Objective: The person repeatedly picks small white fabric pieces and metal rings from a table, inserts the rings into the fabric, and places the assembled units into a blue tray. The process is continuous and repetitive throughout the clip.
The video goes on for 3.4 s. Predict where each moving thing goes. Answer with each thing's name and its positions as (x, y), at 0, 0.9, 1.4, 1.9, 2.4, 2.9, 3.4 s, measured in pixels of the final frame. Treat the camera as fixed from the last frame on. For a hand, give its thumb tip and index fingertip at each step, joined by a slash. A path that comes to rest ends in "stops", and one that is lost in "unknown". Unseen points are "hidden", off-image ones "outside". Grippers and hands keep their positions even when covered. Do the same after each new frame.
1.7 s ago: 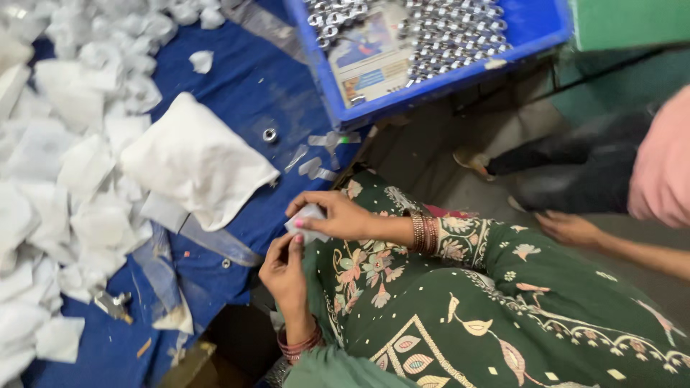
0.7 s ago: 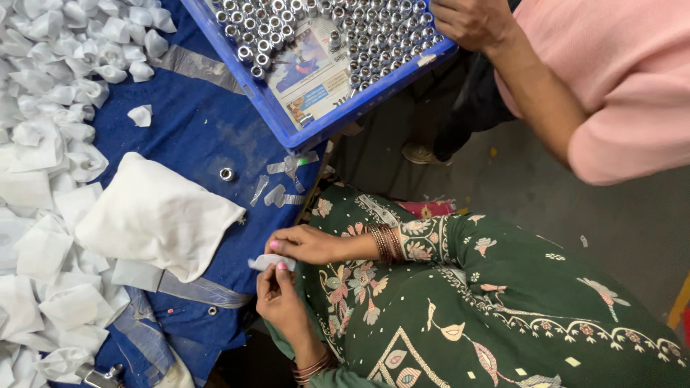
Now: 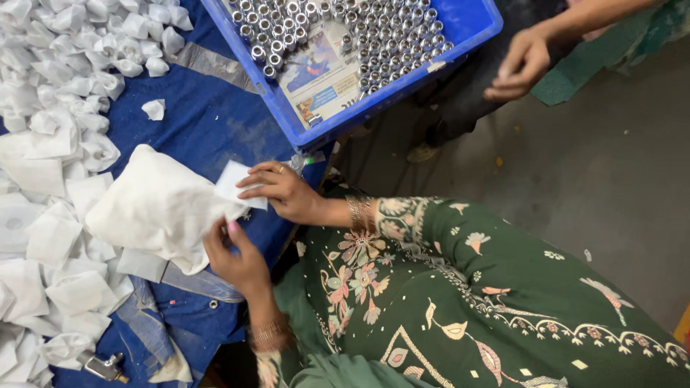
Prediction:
small white fabric pouch: (240, 184) (255, 190) (259, 179) (270, 213) (281, 251) (279, 281) (299, 254)
chrome metal ring: hidden (220, 196) (251, 231) (275, 235) (270, 279) hidden hidden
left hand: (234, 225)/(226, 218) (211, 195)/(209, 193) (264, 235)/(239, 224) (276, 241)/(269, 244) (281, 254)/(265, 251) (263, 288)/(274, 274) (304, 273)/(292, 258)
right hand: (268, 197)/(247, 196) (276, 203)/(258, 196) (277, 192)/(272, 189) (284, 227)/(271, 223) (289, 283)/(272, 283) (279, 270)/(268, 262) (303, 251)/(294, 241)

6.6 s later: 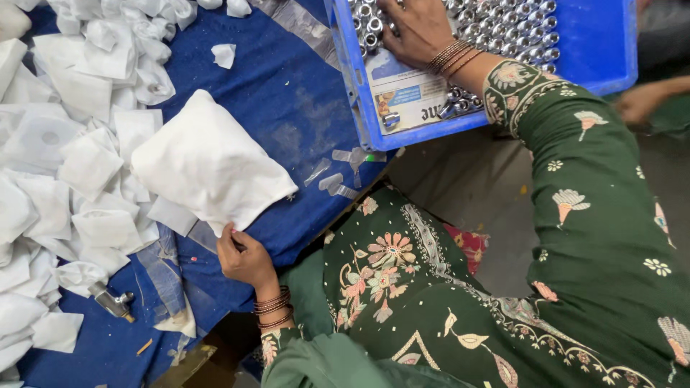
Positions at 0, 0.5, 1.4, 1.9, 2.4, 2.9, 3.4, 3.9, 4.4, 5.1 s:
white cloth bag: (210, 162) (210, 161) (233, 166) (238, 168) (237, 171) (223, 171) (210, 162) (225, 171) (229, 210) (229, 210)
small white fabric pouch: hidden hidden hidden hidden hidden hidden hidden hidden (279, 189) (295, 213)
bunch of chrome metal rings: hidden hidden (293, 139) (302, 128) (296, 141) stops
left hand: (233, 232)/(231, 224) (233, 232)/(231, 223) (244, 214)/(240, 207) (246, 211)/(242, 205) (287, 212)/(280, 202) (254, 167)/(233, 159) (238, 162)/(225, 156) (240, 203)/(239, 201) (263, 208)/(261, 194) (324, 218)/(313, 226)

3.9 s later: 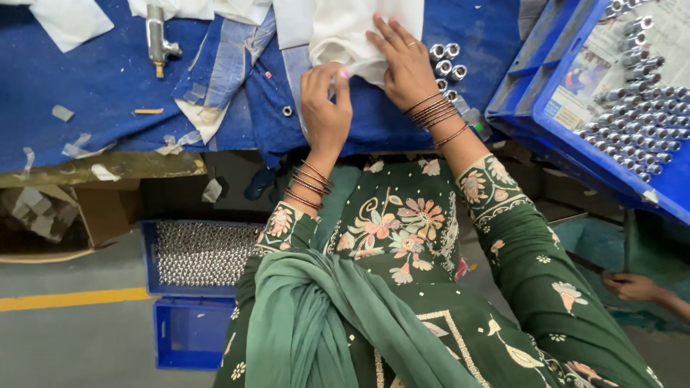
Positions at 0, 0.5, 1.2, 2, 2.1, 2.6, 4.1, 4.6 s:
white cloth bag: (361, 32) (363, 6) stops
small white fabric pouch: hidden (387, 92) (377, 124) (349, 128) (379, 144) (377, 135) (392, 130) (430, 121)
chrome metal ring: (441, 85) (441, 85) (441, 85) (422, 101) (376, 133) (367, 123) (380, 144) (411, 183)
left hand: (343, 73)/(342, 71) (363, 94)/(367, 82) (402, 147)/(388, 146) (417, 103)/(411, 100) (380, 116)/(371, 119) (364, 132)/(364, 114) (376, 153)/(377, 171) (402, 187)/(396, 189)
right hand: (394, 70)/(369, 32) (401, 88)/(401, 64) (398, 136)/(390, 129) (390, 156)/(386, 145) (391, 154)/(383, 145) (396, 151)/(383, 143) (397, 153)/(395, 143) (439, 134)/(428, 124)

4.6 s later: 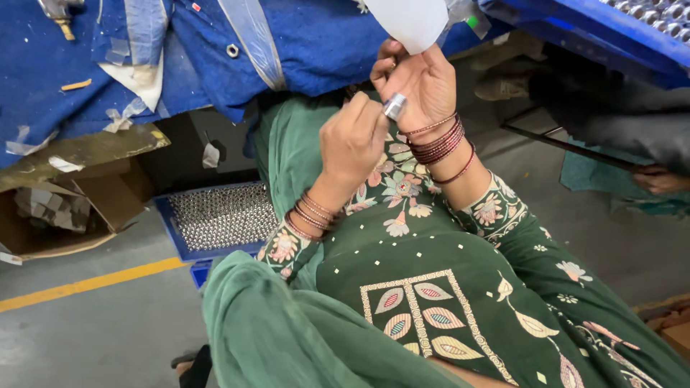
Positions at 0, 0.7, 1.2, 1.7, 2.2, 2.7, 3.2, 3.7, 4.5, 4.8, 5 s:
small white fabric pouch: (410, 22) (386, 43) (371, 69) (339, 104) (343, 92) (364, 96) (359, 102) (369, 97) outside hidden hidden
chrome metal ring: (395, 107) (367, 94) (350, 96) hidden hidden hidden hidden hidden hidden hidden hidden
left hand: (386, 113)/(379, 116) (369, 98)/(356, 105) (347, 93)/(342, 91) (331, 111)/(336, 82) (345, 100)/(344, 86) (357, 112)/(361, 95) (345, 123)/(350, 109) (356, 128)/(360, 104) (322, 41)/(324, 18) outside outside
right hand: (424, 37)/(409, 26) (384, 85)/(369, 68) (362, 108)/(351, 89) (355, 117)/(349, 96) (363, 88)/(348, 74) (363, 103)/(354, 82) (355, 113)/(347, 88) (369, 106)/(363, 82) outside outside outside

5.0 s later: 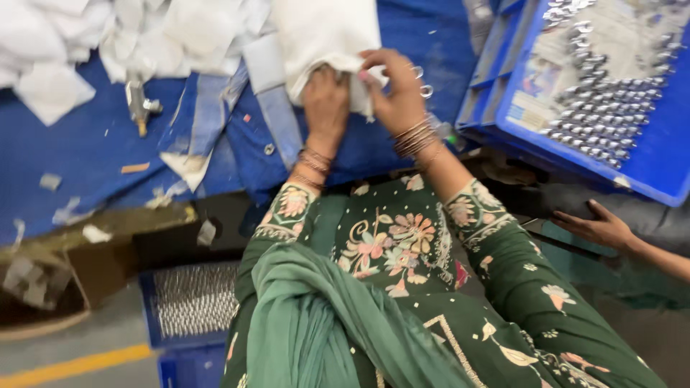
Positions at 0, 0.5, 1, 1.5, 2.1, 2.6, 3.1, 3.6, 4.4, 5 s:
white cloth bag: (329, 41) (324, 25) (327, 30) (328, 34) (335, 85) stops
small white fabric pouch: hidden hidden hidden (290, 94) (346, 120) (357, 135) (382, 151) (372, 138) (364, 152) (365, 146)
chrome metal ring: (419, 117) (419, 117) (419, 117) (419, 117) (419, 117) (419, 117) (419, 117) (419, 117) (375, 97) (345, 83)
left hand: (343, 82)/(342, 69) (320, 85)/(317, 67) (322, 106)/(320, 97) (295, 106)/(300, 96) (327, 116)/(328, 114) (329, 115)/(333, 107) (380, 157)/(375, 150) (376, 163)/(371, 155) (359, 100)/(352, 95) (344, 89)/(340, 62)
right hand: (362, 76)/(366, 66) (334, 88)/(325, 61) (338, 94)/(318, 58) (340, 96)/(321, 68) (359, 119)/(366, 112) (384, 139)/(381, 128) (382, 144)/(391, 133) (385, 150)/(383, 141) (381, 165)/(371, 156) (385, 159)/(371, 152)

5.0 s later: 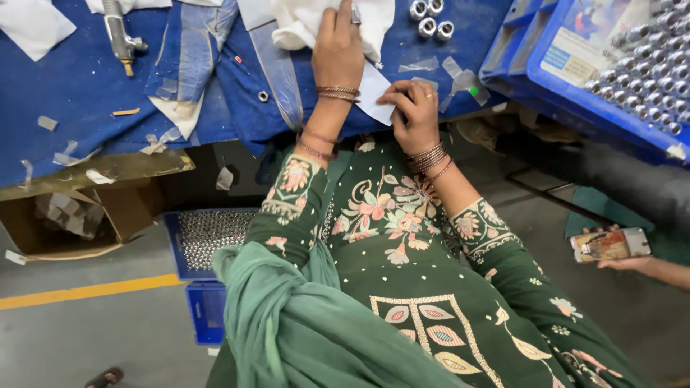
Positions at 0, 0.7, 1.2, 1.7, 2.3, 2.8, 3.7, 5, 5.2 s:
white cloth bag: (323, 19) (322, 31) (317, 30) (320, 30) (310, 31) stops
small white fabric pouch: (375, 94) (375, 87) (379, 85) (380, 84) (334, 78) (345, 72) (377, 132) (343, 159) (337, 149)
chrome metal ring: (355, 16) (298, 38) (282, 40) (264, 44) (212, 63) (357, 110) hidden hidden hidden
left hand: (355, 24)/outside (296, 48)/(292, 25) (277, 43)/(276, 30) (266, 51)/(276, 35) (227, 69)/(230, 63) (349, 113)/(344, 108) (375, 145)/(359, 132) (337, 168)/(334, 156) (328, 152)/(317, 143)
right hand: (398, 110)/(381, 101) (404, 106)/(387, 98) (407, 105)/(391, 97) (410, 102)/(393, 92) (350, 71)/(328, 66) (376, 105)/(361, 72) (370, 175)/(353, 152) (343, 166)/(337, 142) (346, 163)/(340, 138)

